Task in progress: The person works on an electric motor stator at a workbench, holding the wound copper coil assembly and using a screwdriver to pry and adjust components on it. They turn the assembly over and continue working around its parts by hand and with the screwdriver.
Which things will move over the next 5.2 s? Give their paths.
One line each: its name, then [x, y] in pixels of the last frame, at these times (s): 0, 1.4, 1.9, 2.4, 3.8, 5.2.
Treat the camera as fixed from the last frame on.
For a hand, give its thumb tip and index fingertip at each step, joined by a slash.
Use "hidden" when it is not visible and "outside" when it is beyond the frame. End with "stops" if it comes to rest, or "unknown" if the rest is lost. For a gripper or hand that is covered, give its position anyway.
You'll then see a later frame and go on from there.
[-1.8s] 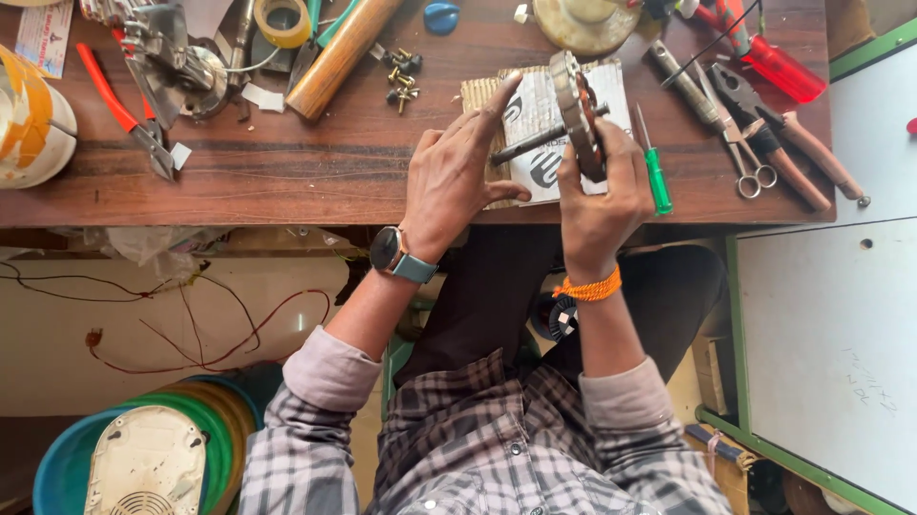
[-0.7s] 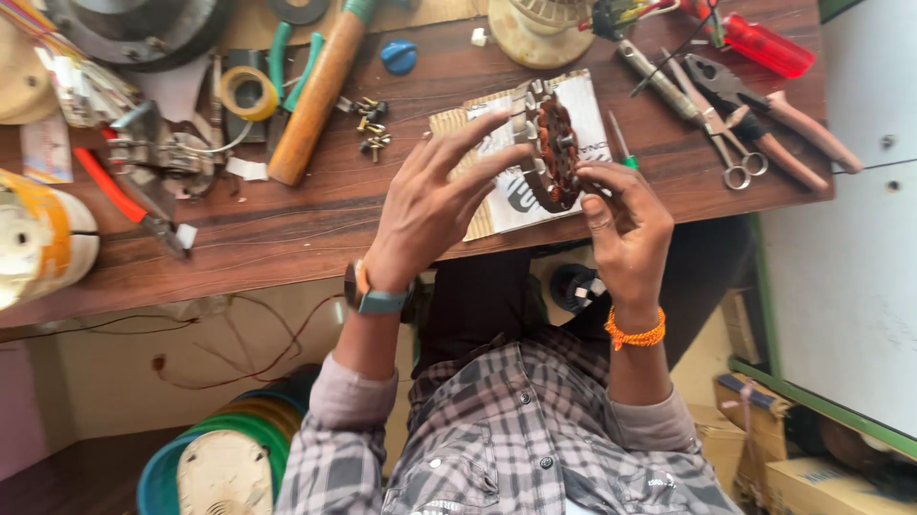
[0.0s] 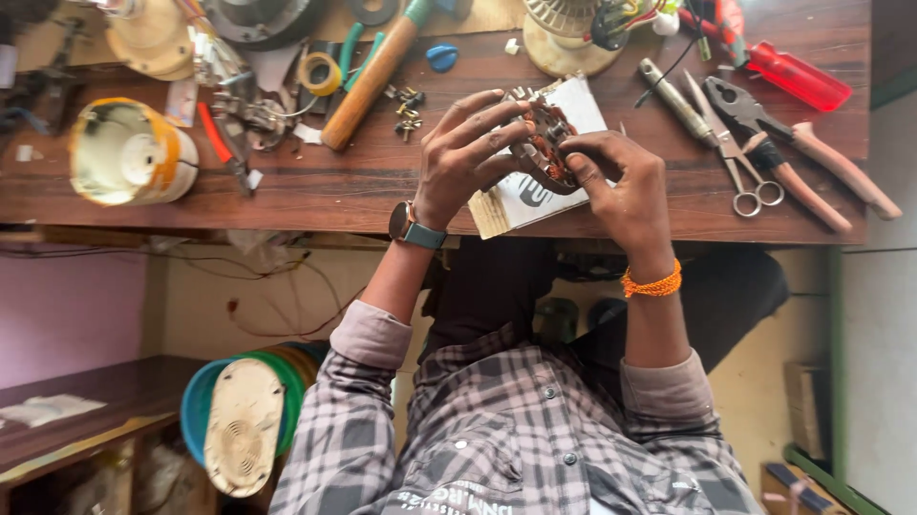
motor stator with copper windings: [547, 145] [523, 143] stops
left hand: [529, 156]/[533, 128] [510, 178]/[527, 144] [513, 177]/[528, 147] [490, 209]/[497, 194] [516, 190]/[528, 152] [511, 187]/[524, 149]
right hand: [568, 156]/[566, 142] [533, 214]/[531, 213] [484, 198]/[483, 189] [482, 241]/[488, 233] [613, 189]/[620, 199] [492, 229]/[499, 224]

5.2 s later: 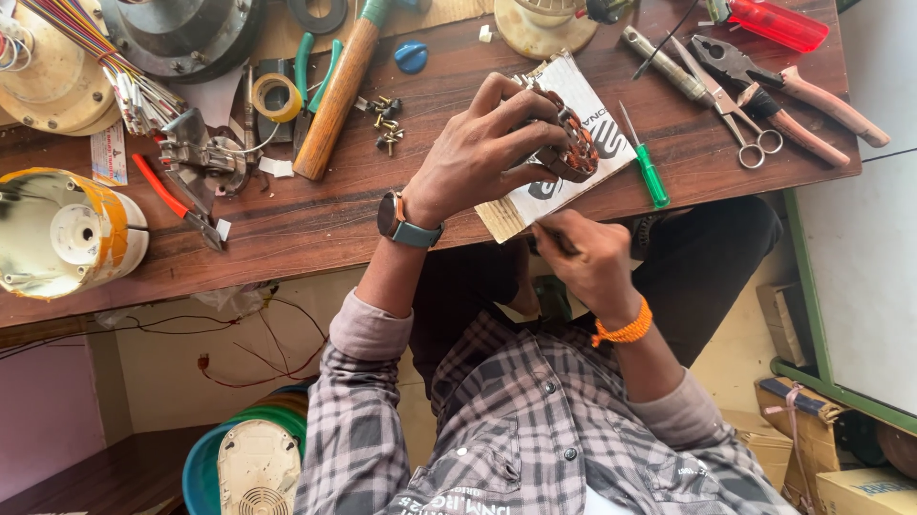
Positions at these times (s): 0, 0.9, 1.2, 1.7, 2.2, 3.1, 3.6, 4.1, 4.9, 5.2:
motor stator with copper windings: [560, 132] [541, 112] [546, 117] [554, 120] [562, 131] [570, 132] [567, 131] [564, 133] [551, 132] [552, 127]
left hand: [548, 180]/[565, 138] [546, 167]/[534, 161] [541, 150]/[530, 160] [546, 147]/[535, 144] [558, 165]/[567, 126] [546, 181]/[565, 146] [541, 179]/[561, 143] [541, 178]/[558, 145] [513, 154]/[551, 135] [514, 192]/[540, 180]
right hand: [535, 227]/[542, 221] [559, 144]/[564, 138] [559, 120]/[569, 116] [570, 102]/[579, 102] [592, 103]/[599, 103] [600, 217]/[609, 214] [572, 219]/[580, 219] [537, 202]/[543, 200] [517, 196]/[515, 192] [520, 203]/[520, 196]

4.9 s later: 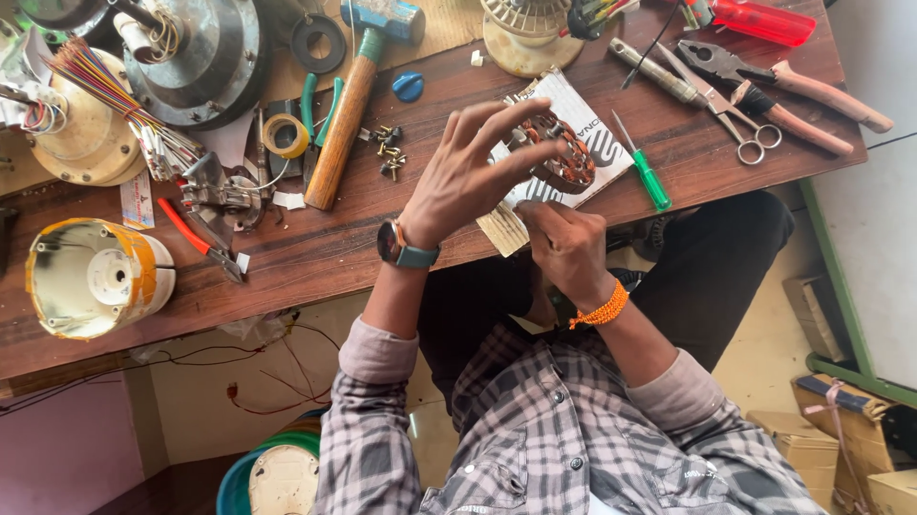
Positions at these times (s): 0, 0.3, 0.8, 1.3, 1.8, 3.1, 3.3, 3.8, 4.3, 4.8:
left hand: [518, 170]/[554, 150] [522, 206]/[546, 193] [546, 204]/[548, 195] [552, 171]/[550, 168] [566, 172]/[553, 148] [553, 195]/[565, 159] [552, 189]/[561, 156] [550, 184]/[551, 150] [540, 175]/[558, 165] [524, 209]/[554, 200]
right hand: [525, 211]/[523, 206] [528, 217]/[528, 211] [560, 209]/[558, 203] [570, 133]/[583, 135] [601, 114]/[612, 119] [570, 226]/[575, 219] [553, 206]/[554, 202] [565, 201]/[567, 198] [535, 208]/[540, 203] [541, 213]/[544, 209]

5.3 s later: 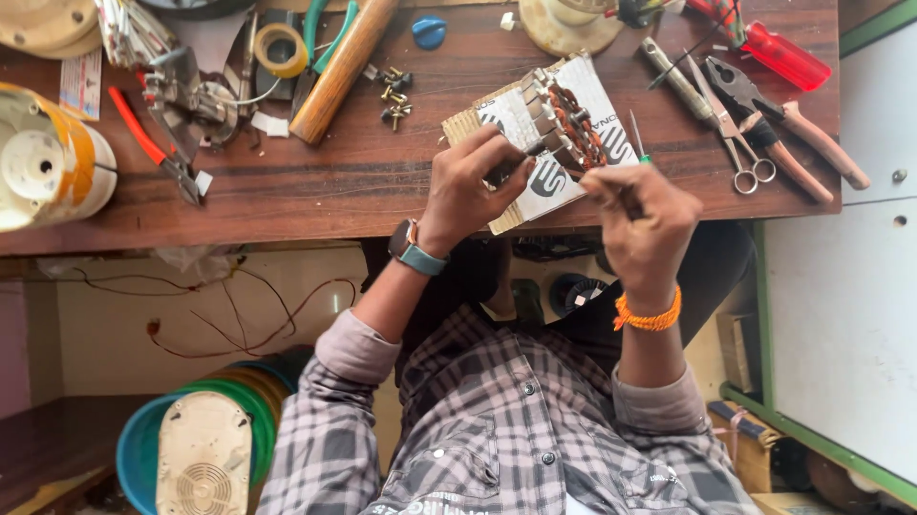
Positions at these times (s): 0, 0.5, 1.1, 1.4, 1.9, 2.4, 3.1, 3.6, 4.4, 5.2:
motor stator with copper windings: [565, 126] [571, 124] [574, 133] [567, 127] [561, 118] [560, 123] [566, 120] [556, 109] [570, 115] [560, 127]
white printed cardboard piece: [539, 143] [539, 143] [539, 143] [539, 143] [562, 157] [563, 152] [563, 147] [563, 147] [563, 147] [556, 151]
left hand: [532, 167]/[517, 164] [551, 155]/[537, 153] [554, 171]/[586, 133] [547, 157]/[560, 125] [549, 152]/[538, 115] [555, 156]/[544, 130] [564, 155]/[551, 126] [566, 150]/[549, 114] [569, 152]/[586, 113] [555, 161]/[565, 125]
right hand: [584, 178]/[594, 177] [617, 106]/[631, 119] [639, 108]/[648, 120] [623, 113]/[627, 112] [617, 94]/[617, 84] [624, 122]/[613, 117] [659, 96]/[633, 116] [708, 107]/[669, 143] [699, 157]/[647, 163] [595, 186]/[572, 167]

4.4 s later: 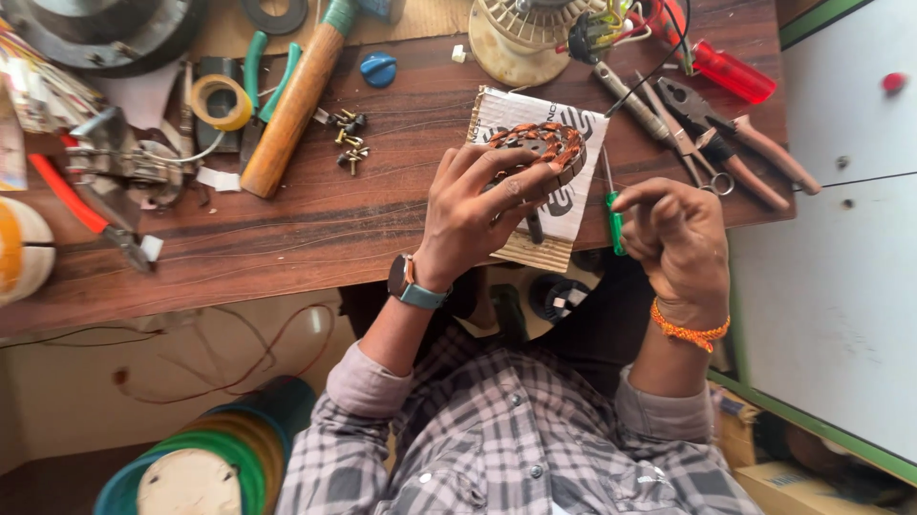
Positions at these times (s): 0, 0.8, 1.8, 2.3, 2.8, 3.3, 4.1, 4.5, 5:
motor stator with copper windings: [536, 160] [528, 173] [534, 168] [535, 159] [547, 163] [547, 164] [545, 164] [549, 165] [555, 162]
left hand: [538, 196]/[552, 163] [524, 204]/[531, 173] [517, 207]/[548, 203] [541, 206]/[557, 200] [544, 198]/[530, 210] [550, 196]/[541, 207] [561, 200]/[545, 206] [556, 194]/[547, 167] [546, 194]/[569, 151]
right hand: [666, 202]/[615, 203] [567, 229]/[542, 206] [547, 201]/[545, 199] [557, 223]/[556, 213] [573, 219]/[580, 215] [579, 169]/[588, 166] [562, 123]/[565, 119] [553, 105]/[558, 99] [614, 108]/[614, 105]

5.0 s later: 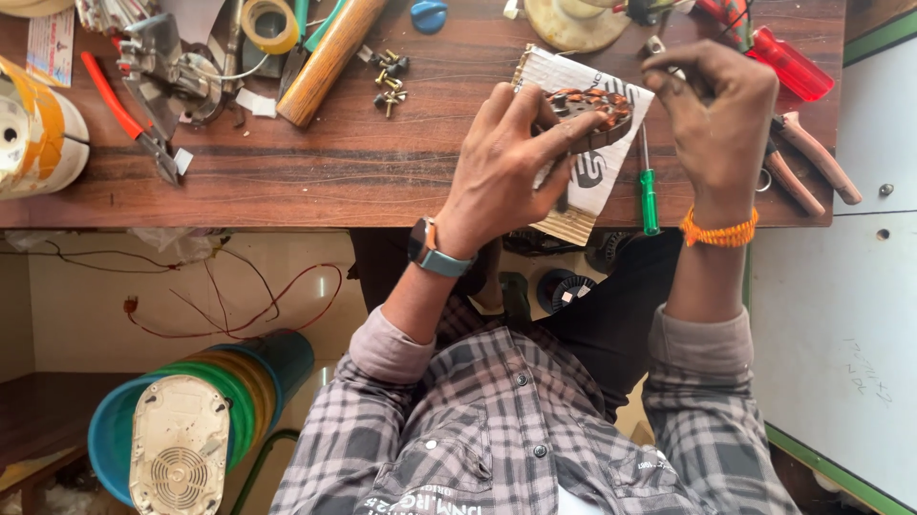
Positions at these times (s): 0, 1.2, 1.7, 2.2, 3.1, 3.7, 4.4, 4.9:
left hand: [567, 153]/[598, 106] [584, 182]/[591, 175] [588, 165]/[567, 165] [575, 154]/[563, 149] [585, 152]/[567, 115] [594, 155]/[580, 84] [596, 154]/[606, 102] [604, 170]/[582, 167]
right hand: [651, 75]/[651, 70] [596, 197]/[594, 188] [596, 202]/[593, 194] [602, 185]/[604, 179] [593, 75]/[590, 69] [669, 118]/[685, 113] [605, 170]/[606, 162] [603, 183]/[602, 176]

